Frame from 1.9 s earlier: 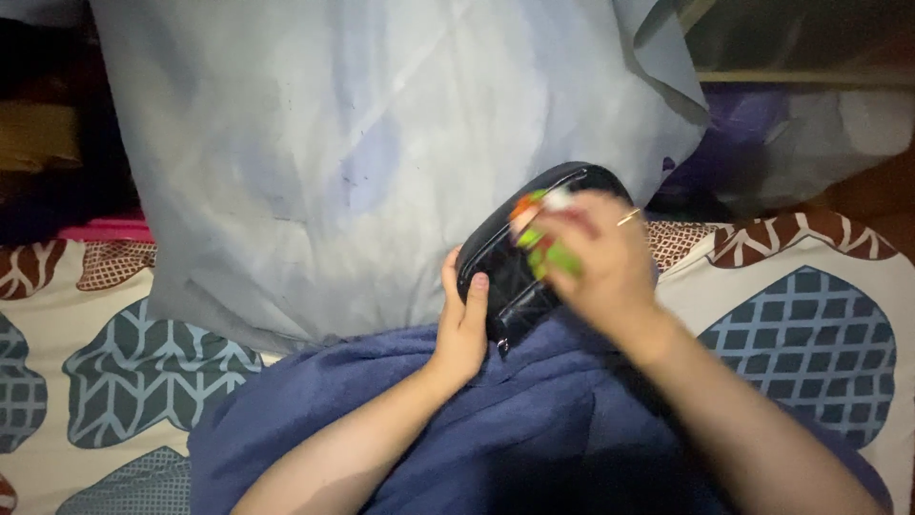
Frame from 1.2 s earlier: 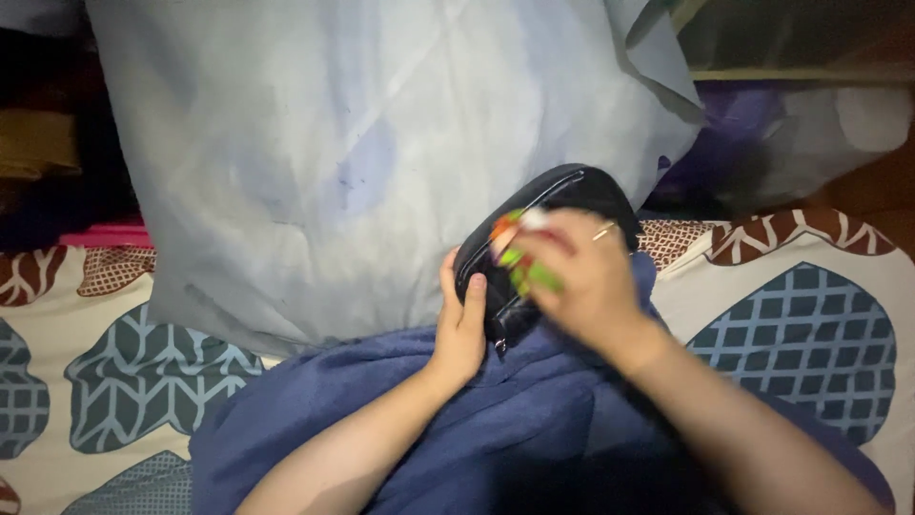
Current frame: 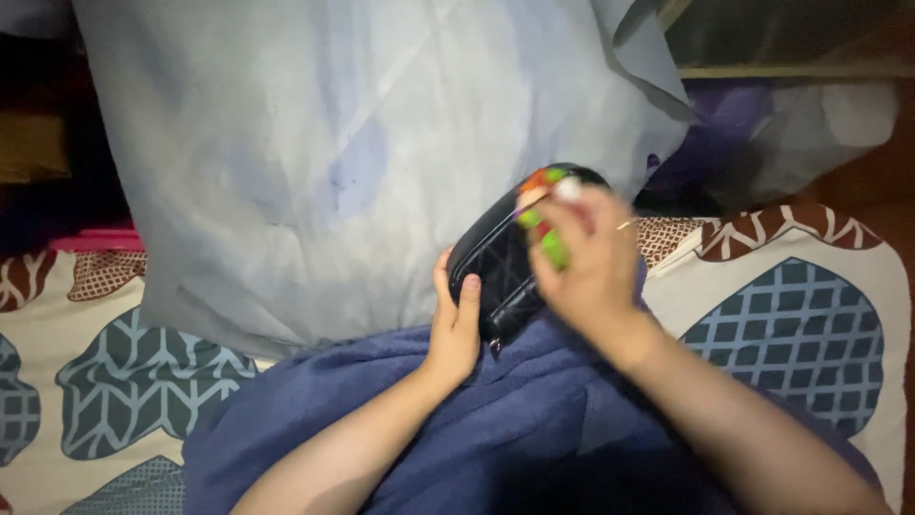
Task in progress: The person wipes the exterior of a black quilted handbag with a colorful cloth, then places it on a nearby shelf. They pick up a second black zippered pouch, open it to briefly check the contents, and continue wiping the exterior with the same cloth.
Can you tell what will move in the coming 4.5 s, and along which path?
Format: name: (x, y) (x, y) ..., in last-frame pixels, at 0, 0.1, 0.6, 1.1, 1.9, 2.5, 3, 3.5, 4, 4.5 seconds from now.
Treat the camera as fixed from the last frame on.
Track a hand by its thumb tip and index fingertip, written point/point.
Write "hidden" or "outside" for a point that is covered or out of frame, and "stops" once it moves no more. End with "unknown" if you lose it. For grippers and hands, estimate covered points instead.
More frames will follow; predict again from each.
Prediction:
colorful cloth: (550, 212) (494, 267) (585, 188) (482, 282) (486, 277) (510, 253) (606, 181) (540, 229) (497, 266) (600, 184)
right hand: (538, 237)/(537, 210) (490, 298)/(483, 272) (576, 208)/(579, 173) (475, 306)/(464, 284) (482, 299)/(472, 273) (503, 273)/(499, 248) (593, 203)/(599, 168) (528, 251)/(528, 222) (495, 292)/(487, 263) (588, 206)/(592, 171)

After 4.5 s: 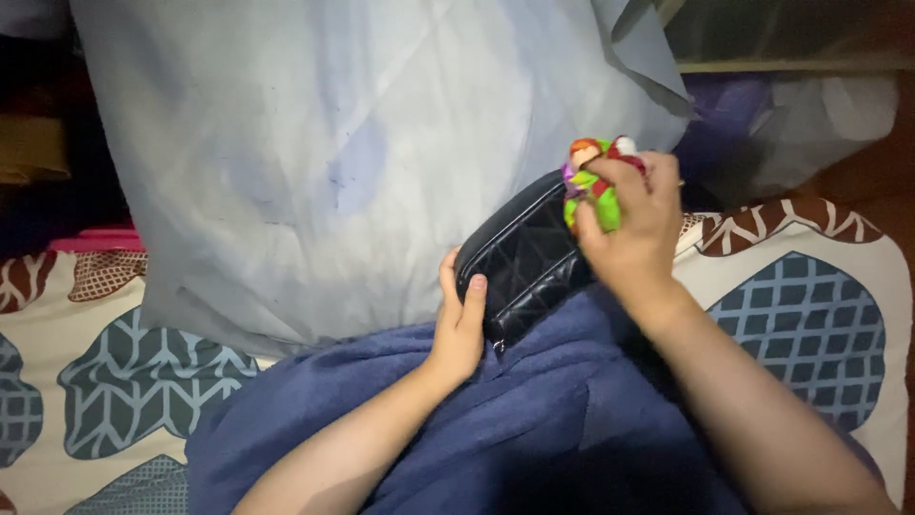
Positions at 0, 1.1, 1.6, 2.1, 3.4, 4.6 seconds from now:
black quilted handbag: (543, 252) (547, 249) (543, 253) (539, 258) (540, 257) (508, 211)
colorful cloth: (600, 180) (489, 268) (508, 251) (570, 199) (585, 192) (454, 348)
left hand: (476, 272)/(464, 245) (476, 275)/(462, 244) (471, 275)/(461, 246) (474, 272)/(462, 246) (477, 274)/(465, 248) (493, 294)/(438, 245)
right hand: (588, 203)/(592, 167) (490, 303)/(478, 266) (503, 275)/(497, 250) (555, 221)/(559, 188) (572, 212)/(577, 180) (458, 376)/(440, 354)

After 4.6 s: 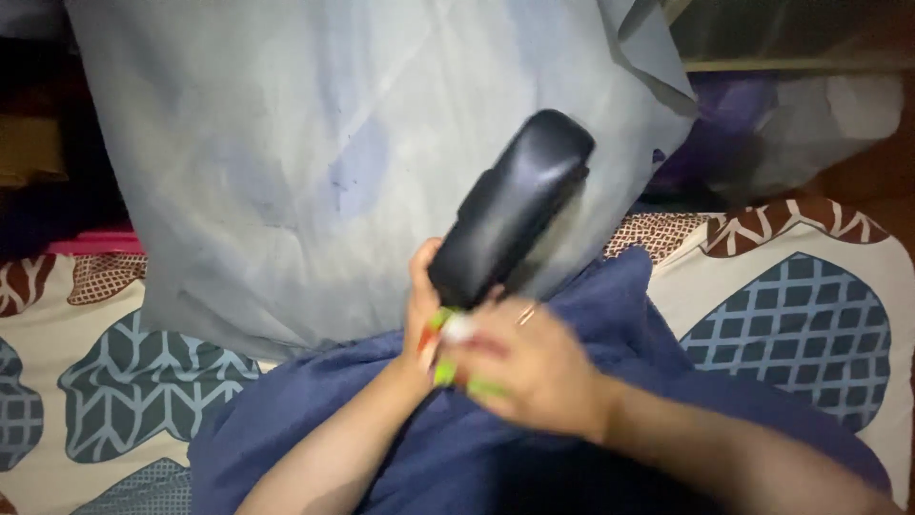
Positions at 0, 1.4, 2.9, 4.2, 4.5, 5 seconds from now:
black quilted handbag: (512, 210) (569, 257) (555, 242) (555, 246) (552, 250) (566, 237)
colorful cloth: (457, 351) (476, 335) (510, 261) (644, 163) (572, 214) (485, 296)
left hand: (497, 295)/(440, 245) (505, 316)/(495, 277) (509, 314)/(480, 255) (509, 312)/(484, 258) (510, 318)/(487, 267) (505, 322)/(507, 287)
right hand: (462, 378)/(443, 356) (466, 358)/(453, 339) (509, 281)/(497, 260) (635, 181)/(636, 137) (566, 243)/(565, 202) (481, 320)/(470, 291)

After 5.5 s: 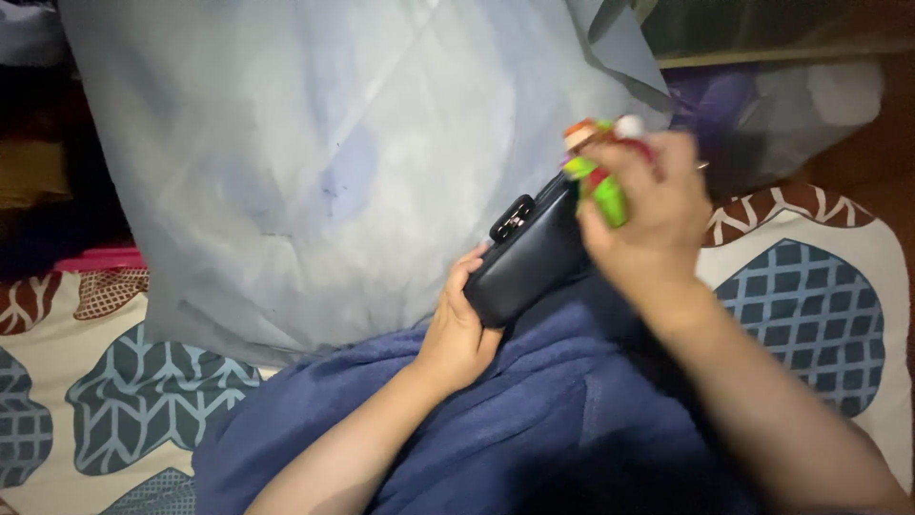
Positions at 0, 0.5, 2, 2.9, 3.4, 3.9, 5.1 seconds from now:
colorful cloth: (605, 164) (444, 352) (492, 265) (503, 254) (633, 156) (501, 259) (635, 158)
right hand: (593, 197)/(590, 155) (437, 384)/(424, 371) (486, 284)/(475, 267) (505, 270)/(490, 241) (621, 175)/(616, 139) (500, 282)/(488, 265) (622, 177)/(623, 139)

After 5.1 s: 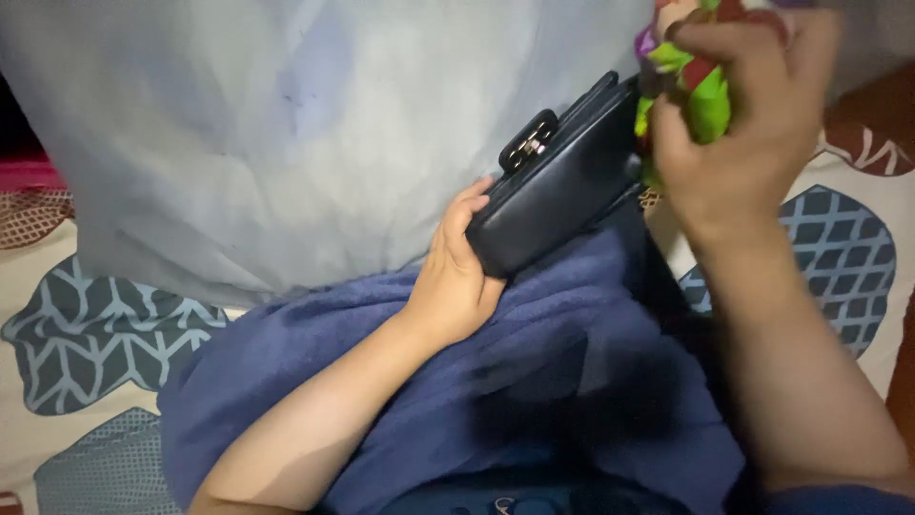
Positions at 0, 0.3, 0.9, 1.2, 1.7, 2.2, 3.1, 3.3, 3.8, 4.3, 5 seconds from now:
black quilted handbag: (562, 180) (566, 178) (575, 174) (558, 180) (576, 185) (583, 188) (560, 182) stops
colorful cloth: (696, 69) (537, 159) (445, 280) (607, 109) (714, 56) (434, 305) (667, 94) stops
left hand: (503, 259)/(484, 198) (503, 262)/(478, 203) (492, 248)/(485, 205) (507, 258)/(476, 191) (496, 270)/(490, 202) (489, 226)/(495, 212) (502, 257)/(489, 190) stops
right hand: (671, 96)/(688, 39) (532, 182)/(515, 155) (446, 325)/(425, 306) (598, 141)/(595, 108) (696, 73)/(711, 16) (428, 332)/(401, 319) (645, 99)/(678, 67) (645, 101)/(677, 73) (649, 91)/(684, 67) (644, 103)/(682, 79) (644, 92)/(679, 73)

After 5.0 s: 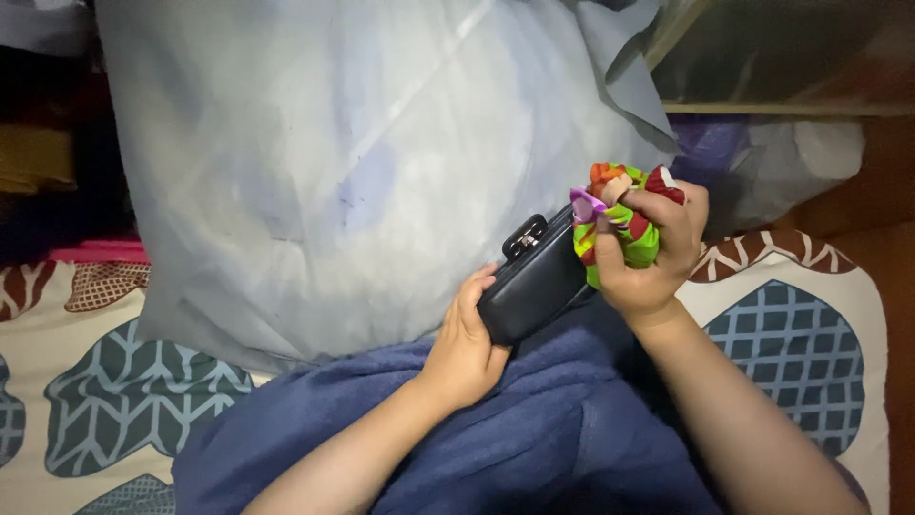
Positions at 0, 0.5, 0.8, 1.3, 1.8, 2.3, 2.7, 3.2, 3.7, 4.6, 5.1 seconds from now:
black quilted handbag: (549, 275) (561, 265) (562, 272) (549, 272) (558, 270) (565, 258) (562, 271) (518, 232) (511, 273) (537, 262) (516, 263)
colorful cloth: (620, 215) (478, 307) (447, 352) (603, 202) (534, 247) (468, 321) (691, 165) (636, 188) (581, 219) (484, 308) (543, 236)
left hand: (502, 336)/(494, 280) (504, 323)/(492, 285) (491, 318)/(490, 288) (508, 335)/(490, 274) (503, 337)/(490, 283) (500, 330)/(484, 284) (472, 328)/(490, 282) (511, 343)/(505, 308) (493, 341)/(452, 289) (490, 327)/(468, 265) (489, 309)/(463, 272)
right hand: (605, 211)/(627, 200) (468, 347)/(458, 331) (450, 373)/(433, 362) (588, 224)/(594, 181) (527, 277)/(518, 237) (459, 346)/(453, 315) (674, 188)/(698, 140) (623, 202)/(641, 153) (573, 231)/(576, 201) (485, 327)/(472, 306) (535, 257)/(532, 233)

